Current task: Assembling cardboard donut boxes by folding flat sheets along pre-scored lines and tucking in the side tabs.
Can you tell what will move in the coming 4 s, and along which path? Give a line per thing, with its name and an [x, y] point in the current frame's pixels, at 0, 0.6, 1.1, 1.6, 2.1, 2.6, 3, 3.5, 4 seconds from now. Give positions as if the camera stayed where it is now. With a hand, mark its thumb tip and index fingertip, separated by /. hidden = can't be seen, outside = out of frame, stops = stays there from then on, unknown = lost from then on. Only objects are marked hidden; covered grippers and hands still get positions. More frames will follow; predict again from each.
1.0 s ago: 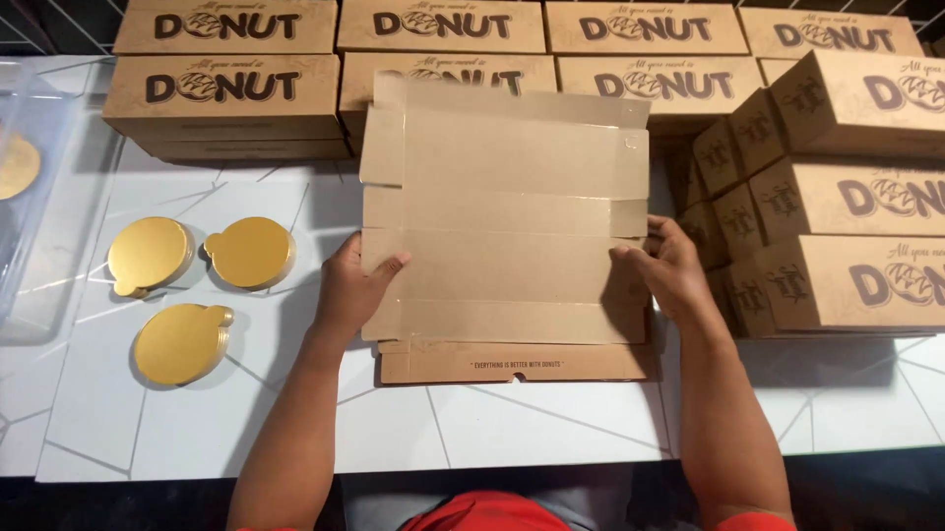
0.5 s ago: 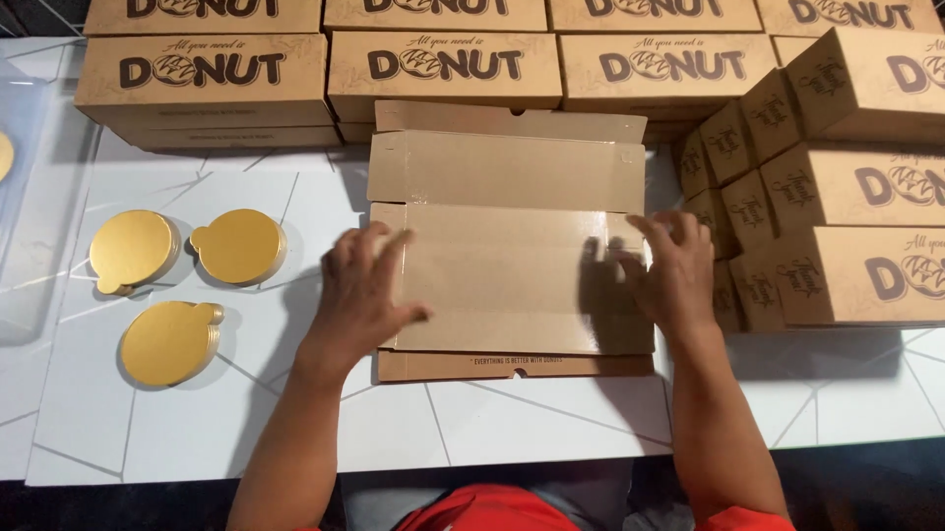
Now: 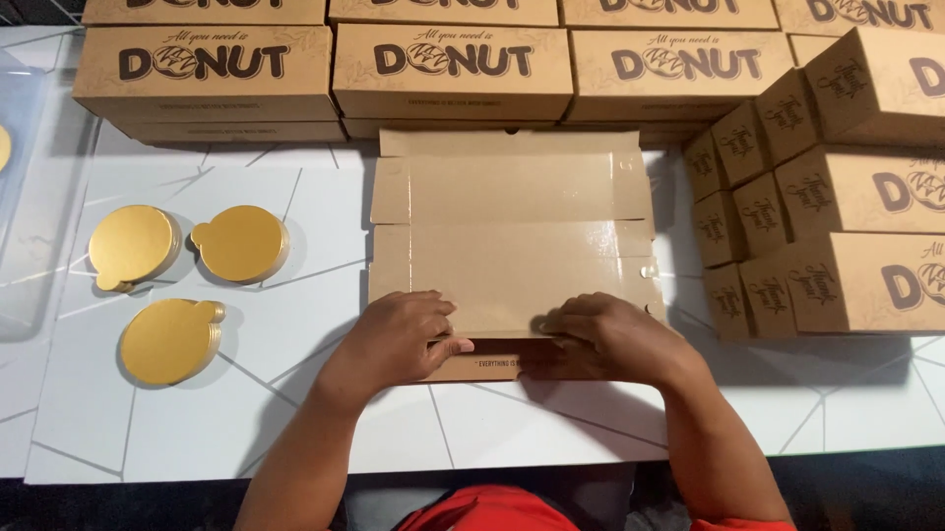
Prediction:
left hand: [469, 343]/[449, 334] [482, 332]/[488, 297] [478, 321]/[461, 268] [515, 342]/[490, 273] [480, 340]/[480, 301] [477, 318]/[458, 308] [479, 245]/[453, 238] [498, 289]/[491, 239] [493, 298]/[476, 240]
right hand: [549, 350]/[537, 337] [549, 329]/[531, 286] [536, 339]/[525, 288] [528, 341]/[523, 280] [581, 334]/[568, 292] [590, 315]/[603, 306] [555, 254]/[575, 226] [536, 274]/[532, 231] [531, 287]/[532, 237]

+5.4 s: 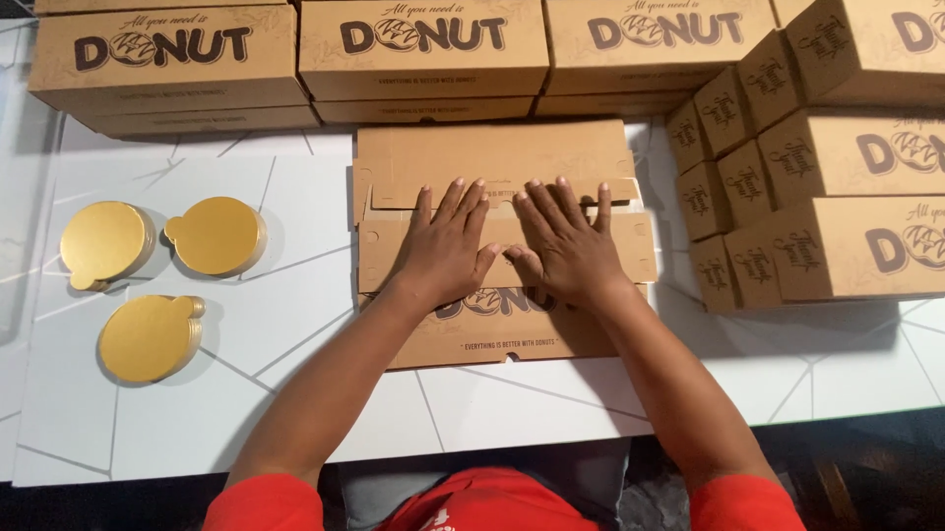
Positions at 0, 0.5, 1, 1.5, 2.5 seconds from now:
left hand: [499, 247]/[485, 202] [445, 230]/[438, 189] [482, 247]/[468, 191] [449, 239]/[424, 187] [418, 331]/[423, 279]
right hand: [511, 254]/[521, 198] [550, 237]/[566, 187] [526, 243]/[540, 187] [551, 242]/[571, 185] [588, 323]/[589, 269]

